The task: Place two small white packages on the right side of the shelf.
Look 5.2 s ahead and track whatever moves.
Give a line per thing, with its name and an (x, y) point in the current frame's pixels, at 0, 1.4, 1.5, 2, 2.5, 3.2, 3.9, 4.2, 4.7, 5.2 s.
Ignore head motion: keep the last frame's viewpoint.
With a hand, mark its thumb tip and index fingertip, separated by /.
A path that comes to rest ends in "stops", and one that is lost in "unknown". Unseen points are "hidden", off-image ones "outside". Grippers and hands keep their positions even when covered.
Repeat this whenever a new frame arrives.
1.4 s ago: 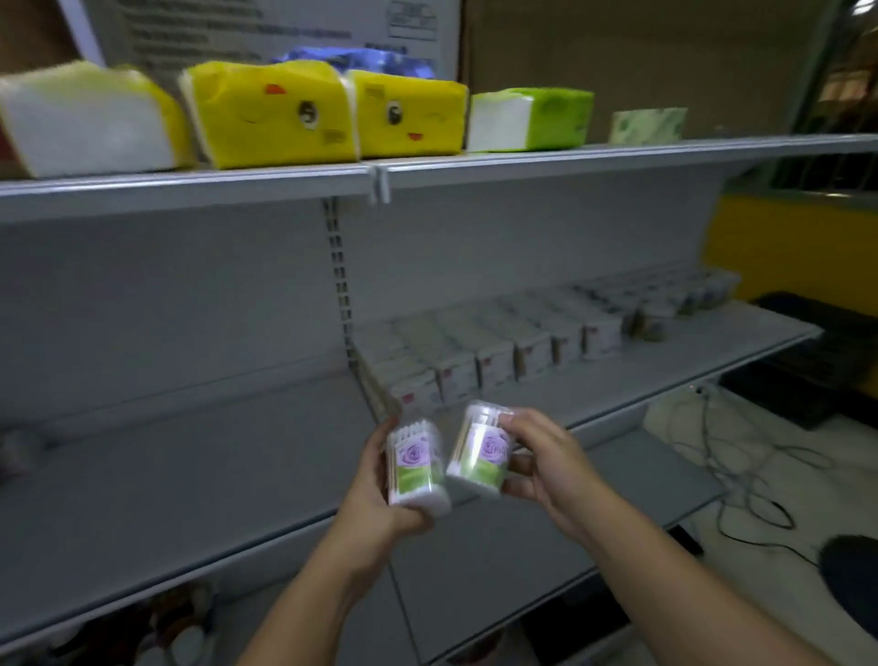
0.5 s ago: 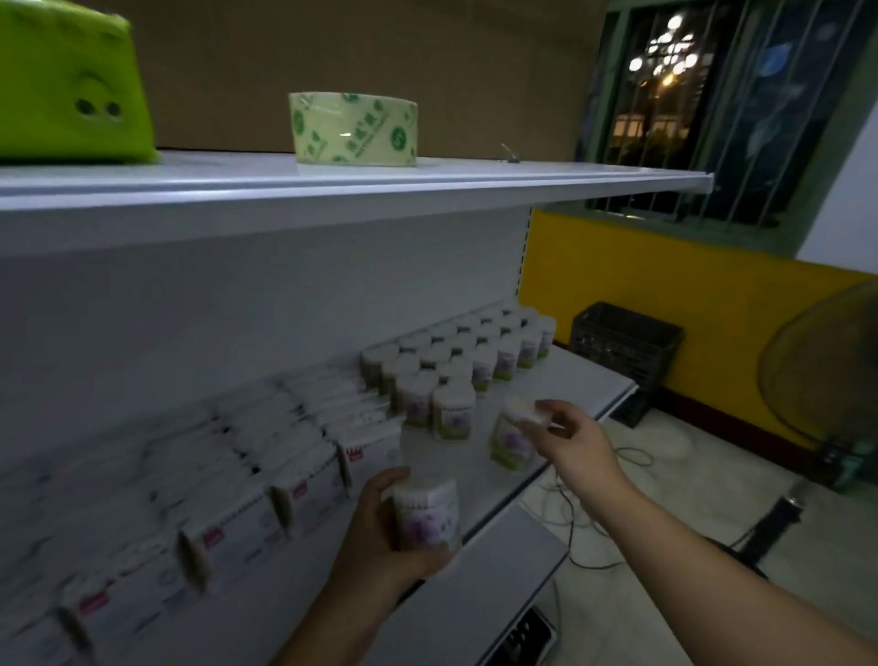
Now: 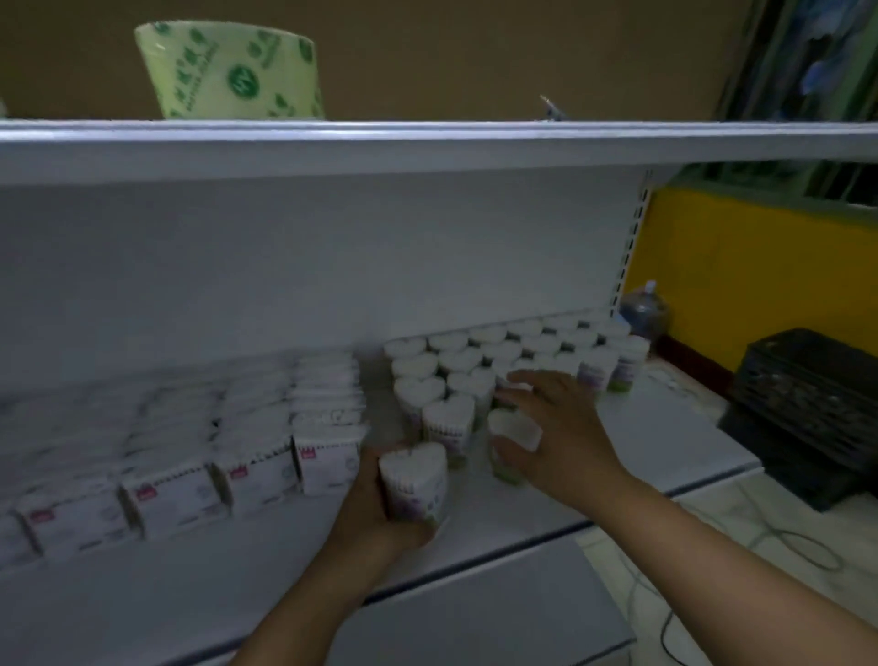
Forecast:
heart-shaped cotton swab tub: (414, 482) (432, 491) (430, 489) (442, 484) (572, 408) (526, 409) stops
heart-shaped cotton swab tub: (512, 442) (517, 447) (514, 445) (483, 426) (498, 422) (479, 427) stops
left hand: (437, 532)/(416, 455) (466, 535)/(426, 459) (464, 531)/(426, 455) (478, 525)/(436, 450) (510, 431)/(499, 395) (433, 451)/(434, 412) unknown
right hand: (489, 436)/(492, 391) (456, 380)/(456, 371) (481, 404)/(489, 398) (484, 437)/(483, 393) (563, 425)/(576, 370) (535, 403)/(549, 365) outside outside outside outside

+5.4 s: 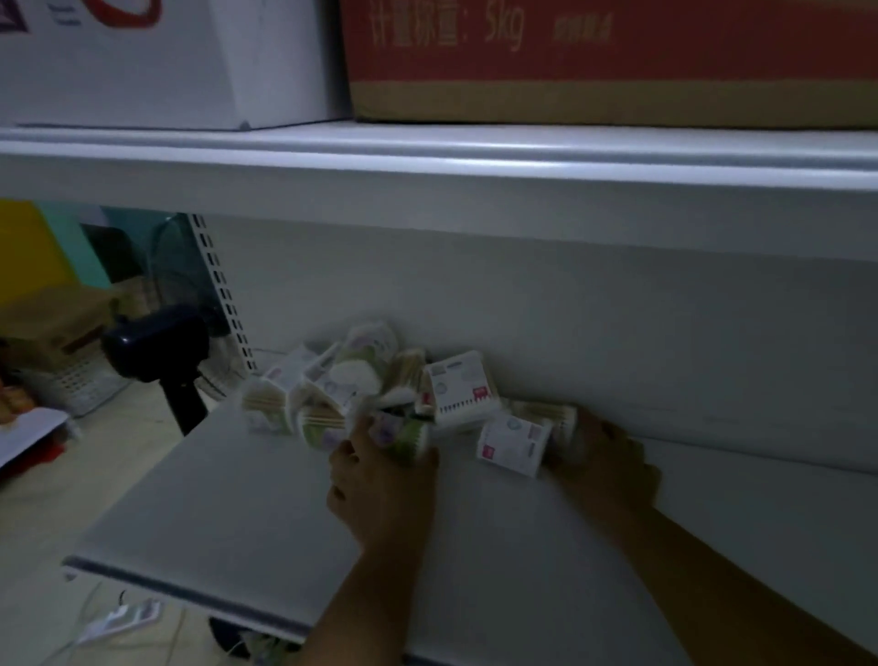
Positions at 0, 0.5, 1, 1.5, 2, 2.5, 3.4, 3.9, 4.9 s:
heart-shaped cotton swab tub: (401, 435) (442, 542) outside hidden hidden hidden outside outside outside
heart-shaped cotton swab tub: (551, 427) (694, 497) outside hidden hidden hidden hidden outside hidden
left hand: (432, 448)/(362, 418) (456, 564)/(437, 508) outside unknown
right hand: (537, 441)/(574, 404) (696, 483)/(691, 486) outside unknown

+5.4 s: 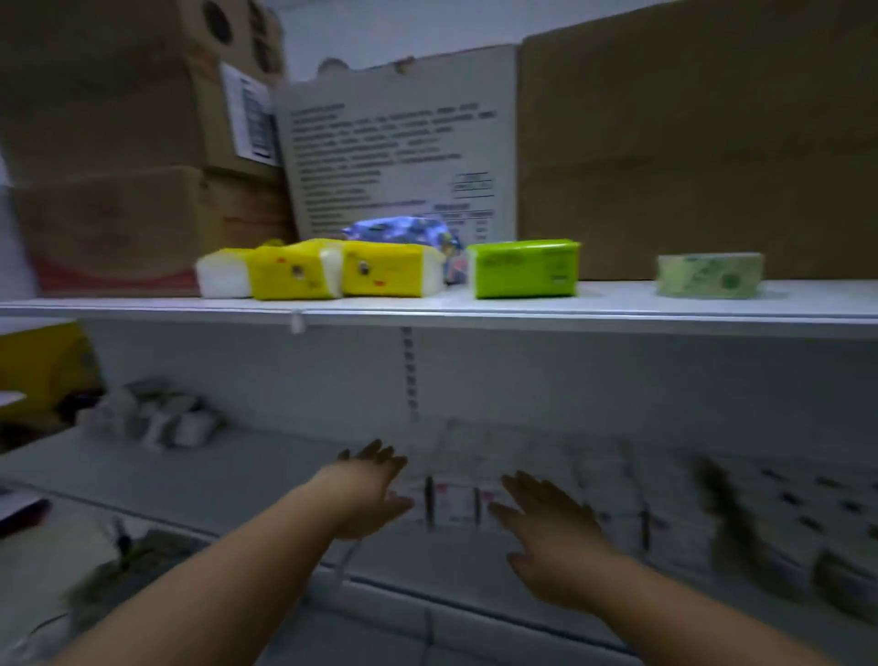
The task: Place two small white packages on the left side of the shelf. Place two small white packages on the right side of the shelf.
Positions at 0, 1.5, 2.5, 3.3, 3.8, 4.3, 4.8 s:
flat white cotton swab packet: hidden (151, 428) (226, 466) (436, 501) (449, 506) (447, 506) hidden
flat white cotton swab packet: hidden (186, 430) (273, 481) (516, 556) (488, 521) (480, 507) hidden
left hand: (414, 490)/(408, 444) (140, 436)/(144, 420) (217, 476)/(228, 451) (438, 485)/(443, 474) (457, 513)/(459, 451) (454, 505)/(448, 442) (200, 504)/(216, 463)
right hand: (502, 539)/(484, 486) (189, 429)/(214, 432) (258, 500)/(281, 487) (506, 555)/(549, 530) (492, 542)/(500, 490) (466, 507)/(473, 448) (241, 523)/(238, 499)

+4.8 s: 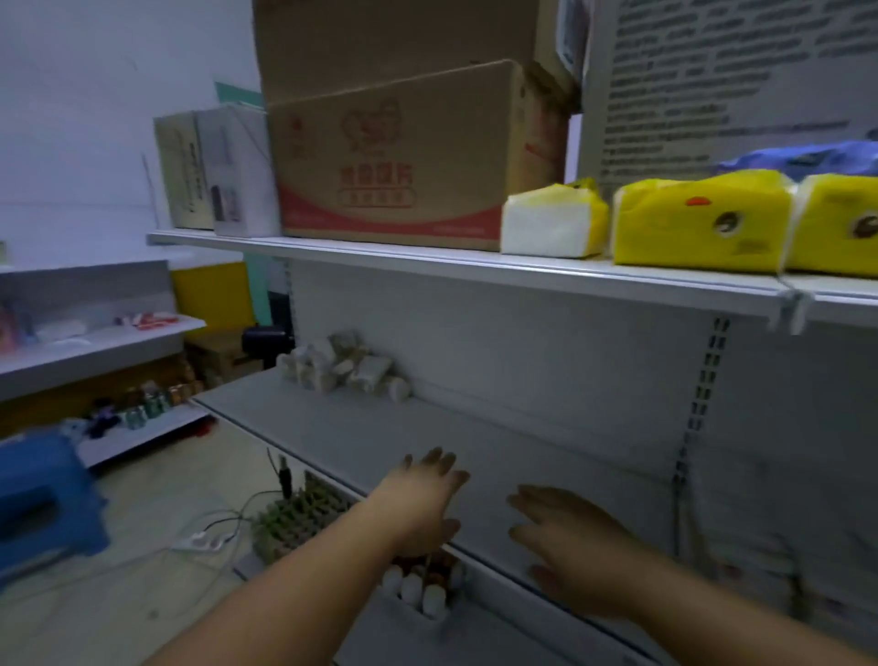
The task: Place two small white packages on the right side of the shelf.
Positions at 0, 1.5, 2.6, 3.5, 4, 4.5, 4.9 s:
heart-shaped cotton swab tub: hidden (324, 343) (521, 566) hidden hidden hidden hidden
heart-shaped cotton swab tub: (397, 389) (392, 382) outside hidden hidden hidden hidden
left hand: (461, 514)/(466, 460) (339, 347)/(326, 337) (523, 617)/(539, 583) unknown
right hand: (522, 557)/(503, 516) (383, 382)/(402, 385) (614, 657)/outside unknown

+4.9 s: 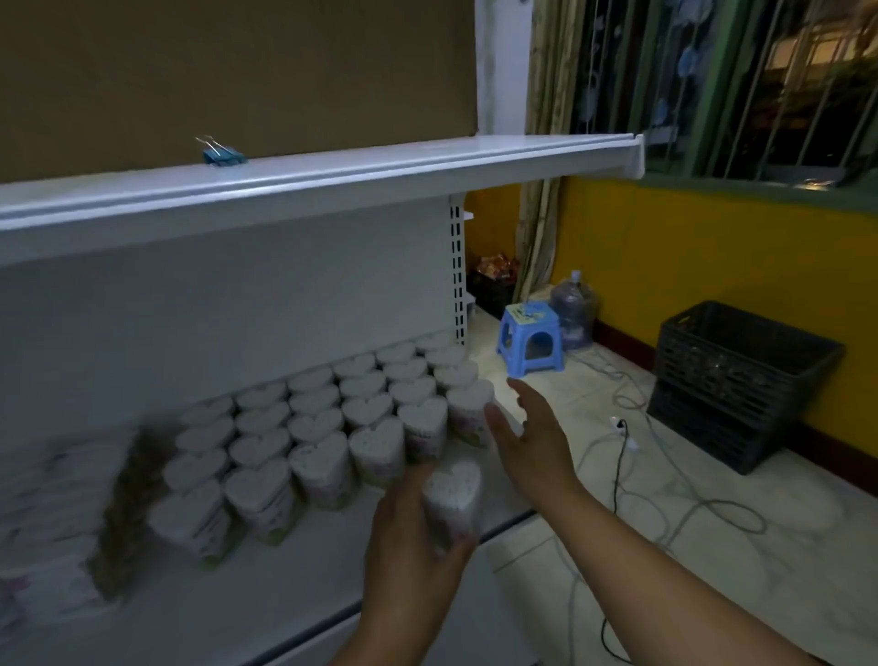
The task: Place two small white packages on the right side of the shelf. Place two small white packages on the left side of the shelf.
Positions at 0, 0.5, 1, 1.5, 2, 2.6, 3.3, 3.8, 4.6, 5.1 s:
heart-shaped cotton swab tub: (453, 501) (483, 435) (475, 453) hidden hidden hidden hidden hidden (438, 460) (438, 460)
left hand: (476, 532)/(435, 458) (389, 476)/(387, 399) (335, 490)/(323, 417) outside unknown
right hand: (481, 400)/(490, 372) (477, 447)/(499, 393) (460, 476)/(463, 444) outside unknown

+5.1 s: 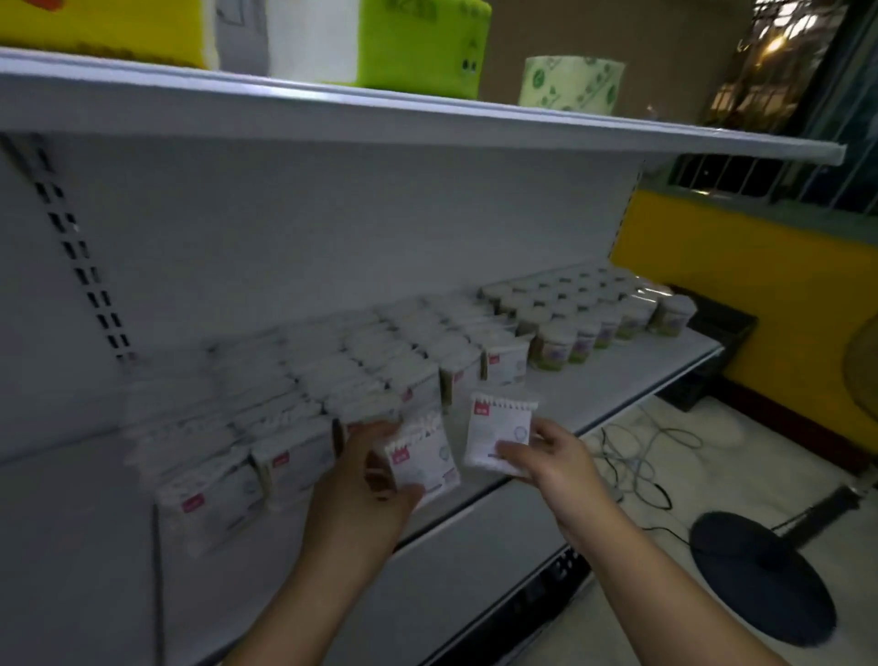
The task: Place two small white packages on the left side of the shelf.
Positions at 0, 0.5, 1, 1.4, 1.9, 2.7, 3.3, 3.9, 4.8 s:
flat white cotton swab packet: (420, 460) (445, 399) (439, 405) (437, 409) (437, 409) (437, 409) hidden hidden hidden
flat white cotton swab packet: (499, 434) (435, 401) (415, 398) (414, 396) (414, 396) (414, 396) (414, 396) hidden hidden
left hand: (421, 483)/(408, 434) (419, 423)/(414, 386) (414, 439)/(400, 385) (413, 408)/(390, 352) (420, 422)/(394, 358) (259, 561)/(218, 457) (231, 500)/(198, 415) unknown
right hand: (496, 443)/(498, 427) (484, 403)/(485, 351) (489, 404)/(489, 372) (477, 395)/(472, 340) (477, 414)/(466, 359) (399, 471)/(366, 416) (332, 497)/(285, 443) outside unknown

